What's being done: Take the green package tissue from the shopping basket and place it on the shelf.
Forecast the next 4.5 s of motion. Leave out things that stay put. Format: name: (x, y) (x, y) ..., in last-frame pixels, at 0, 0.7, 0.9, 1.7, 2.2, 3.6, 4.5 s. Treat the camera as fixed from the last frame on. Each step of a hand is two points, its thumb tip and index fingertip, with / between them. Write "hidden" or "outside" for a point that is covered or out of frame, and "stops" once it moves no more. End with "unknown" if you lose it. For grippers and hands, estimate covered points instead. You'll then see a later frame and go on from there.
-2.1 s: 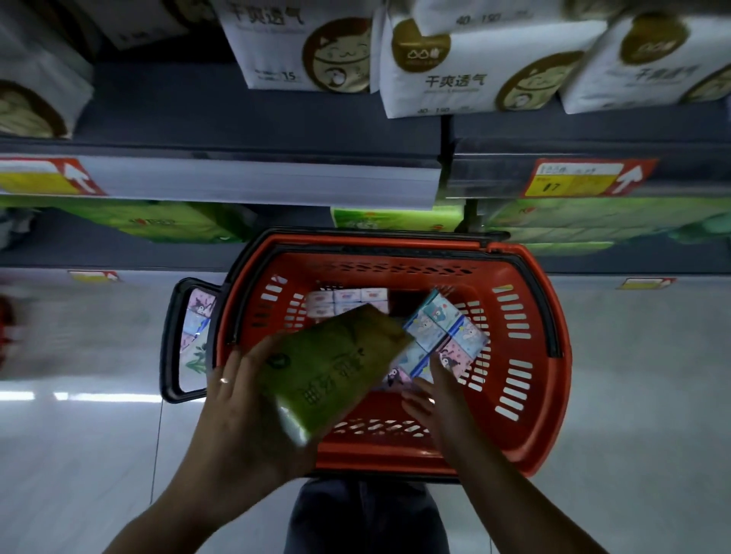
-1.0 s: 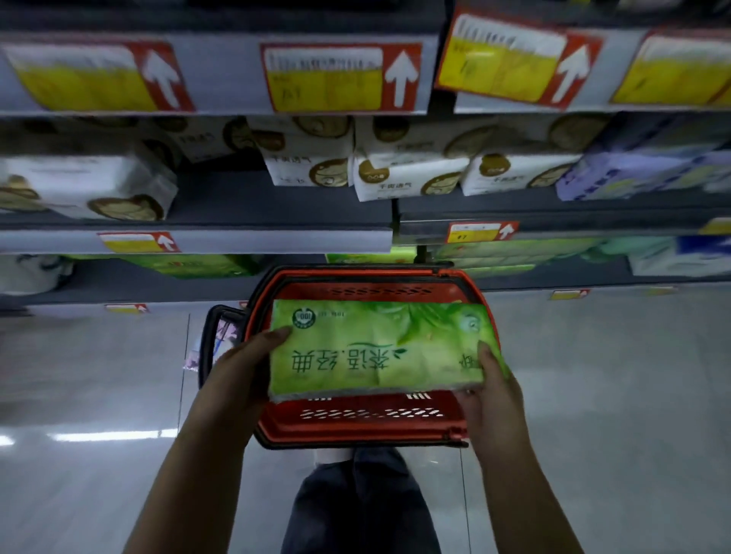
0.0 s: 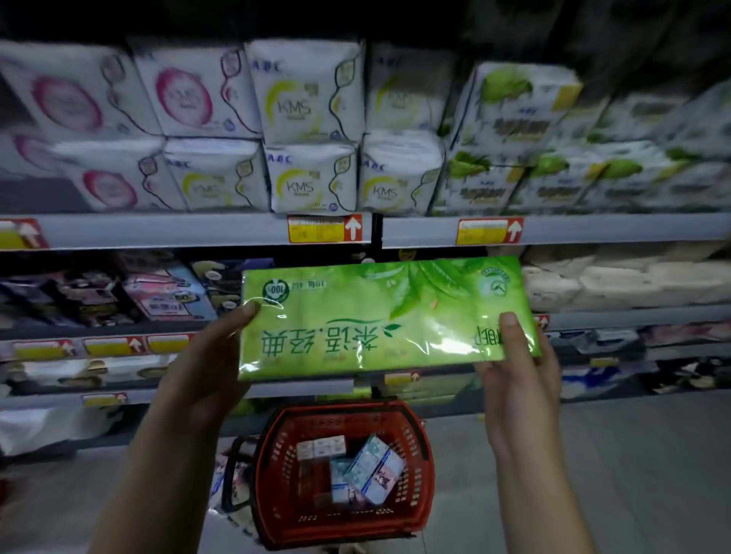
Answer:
green tissue pack: (386, 318) (394, 264) (422, 216) (435, 68) (367, 231) outside outside
left hand: (248, 302)/(287, 300) (216, 271)/(263, 232) (265, 286)/(304, 236) (169, 197)/(227, 145) (175, 235)/(236, 210) outside outside
right hand: (510, 316)/(512, 305) (572, 312)/(493, 263) (361, 340)/(348, 283) (422, 277)/(433, 220) (504, 242)/(512, 232) outside outside

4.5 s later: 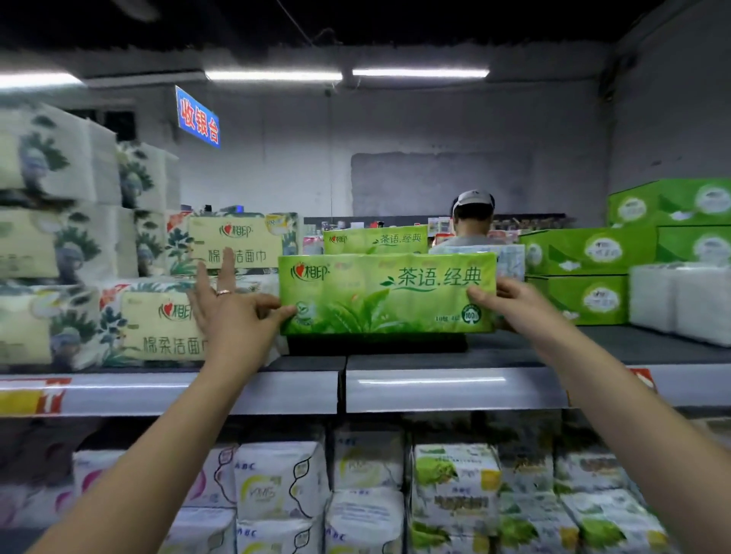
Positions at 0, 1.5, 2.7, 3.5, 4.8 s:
green tissue pack: (387, 295) (378, 317) (357, 363) stops
left hand: (292, 302)/(282, 297) (290, 314)/(274, 292) (145, 535)/(165, 534) outside outside
right hand: (467, 288)/(466, 284) (452, 304)/(484, 271) outside/(388, 551) outside outside

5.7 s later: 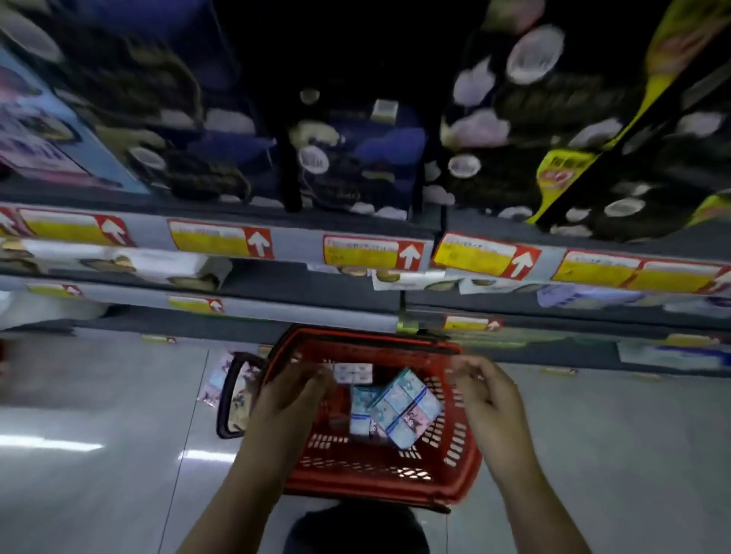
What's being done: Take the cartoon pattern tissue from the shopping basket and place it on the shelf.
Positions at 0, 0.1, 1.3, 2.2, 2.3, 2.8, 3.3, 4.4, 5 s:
blue cartoon tissue pack: (405, 408) (405, 408) (403, 407) (387, 417) (379, 423) (378, 418) (382, 363) hidden hidden
left hand: (328, 371)/(338, 377) (339, 380)/(346, 390) (365, 417)/(362, 414) (344, 407)/(347, 404) (343, 406)/(347, 403) (352, 408)/(350, 410) (332, 388)/(345, 374) unknown
right hand: (451, 370)/(444, 366) (439, 388)/(433, 385) (400, 421)/(402, 419) (392, 428)/(391, 425) (389, 432)/(388, 425) (397, 406)/(396, 397) (436, 399)/(421, 381) unknown

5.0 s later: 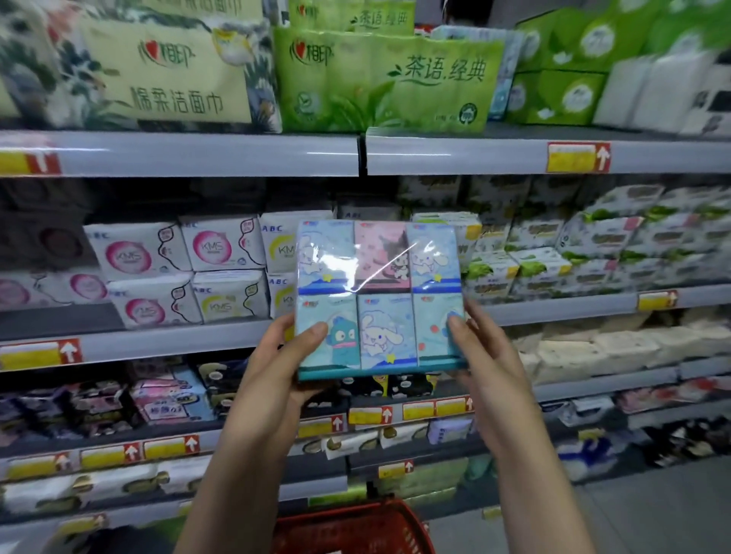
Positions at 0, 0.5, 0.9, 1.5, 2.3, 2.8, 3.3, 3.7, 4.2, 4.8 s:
blue cartoon tissue pack: (380, 298) (375, 278) (381, 275) (393, 288) (395, 269) (473, 247) (648, 227) (689, 216) (668, 177) (651, 78)
left hand: (334, 333)/(322, 307) (344, 304)/(319, 279) (394, 312)/(350, 277) (315, 318)/(310, 302) (332, 307)/(340, 261) (432, 284)/(425, 236) (671, 261)/(603, 224) outside/(630, 206) outside/(610, 175) (647, 91)/(609, 82)
right hand: (452, 316)/(456, 292) (352, 354)/(372, 278) (368, 357)/(401, 280) (420, 327)/(416, 283) (469, 293)/(460, 274) (572, 277)/(553, 265) outside/(727, 243) outside outside/(703, 193) (704, 120)/(706, 92)

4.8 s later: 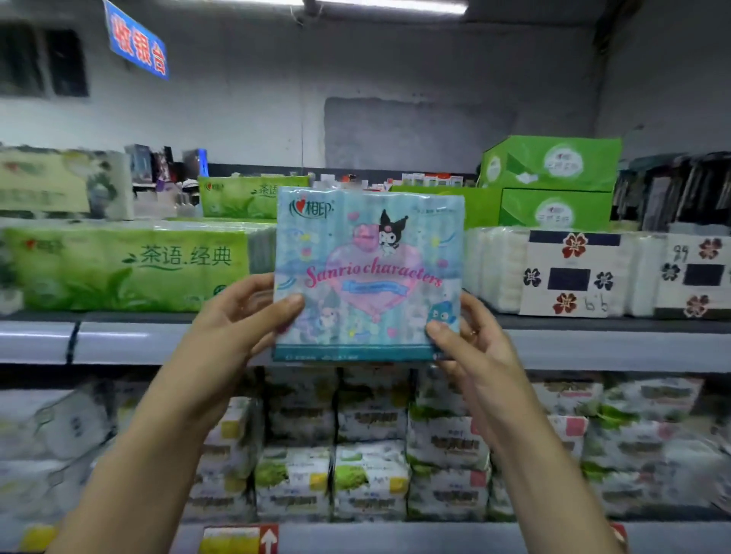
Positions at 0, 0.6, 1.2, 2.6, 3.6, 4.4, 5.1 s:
blue cartoon tissue pack: (369, 275) (328, 174) (328, 200) (329, 238) (332, 243) stops
left hand: (309, 301)/(299, 282) (281, 192)/(289, 171) (287, 193)/(290, 182) (290, 230)/(299, 202) (268, 150)/(271, 144) (291, 323)/(298, 323) (225, 420)/(239, 414)
right hand: (433, 328)/(448, 290) (371, 211)/(380, 186) (361, 232)/(358, 211) (365, 250)/(379, 189) (380, 163)/(381, 163) (464, 343)/(465, 328) (441, 414)/(435, 404)

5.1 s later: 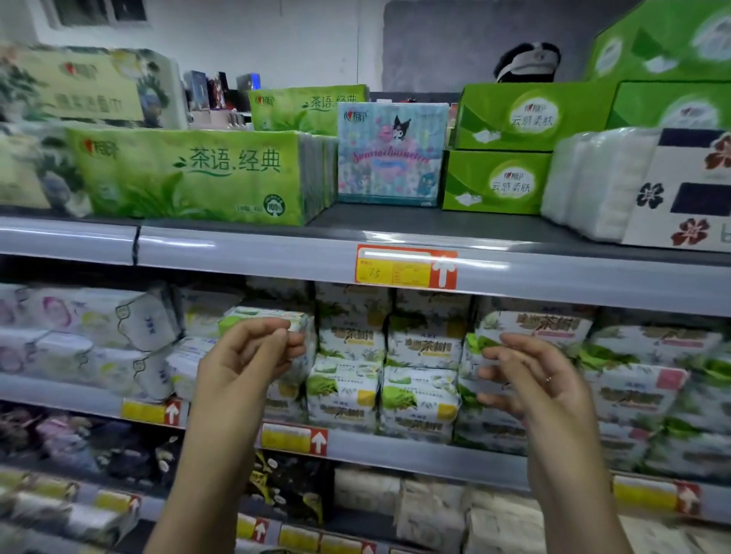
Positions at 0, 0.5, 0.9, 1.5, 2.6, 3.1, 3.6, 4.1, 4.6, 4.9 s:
left hand: (275, 329)/(289, 325) (149, 355)/(160, 353) (100, 389)/(107, 391) (114, 522)/(114, 521) outside outside outside outside outside outside
right hand: (506, 348)/(501, 336) (347, 383)/(345, 375) (262, 425)/(261, 417) outside/(230, 553) outside unknown

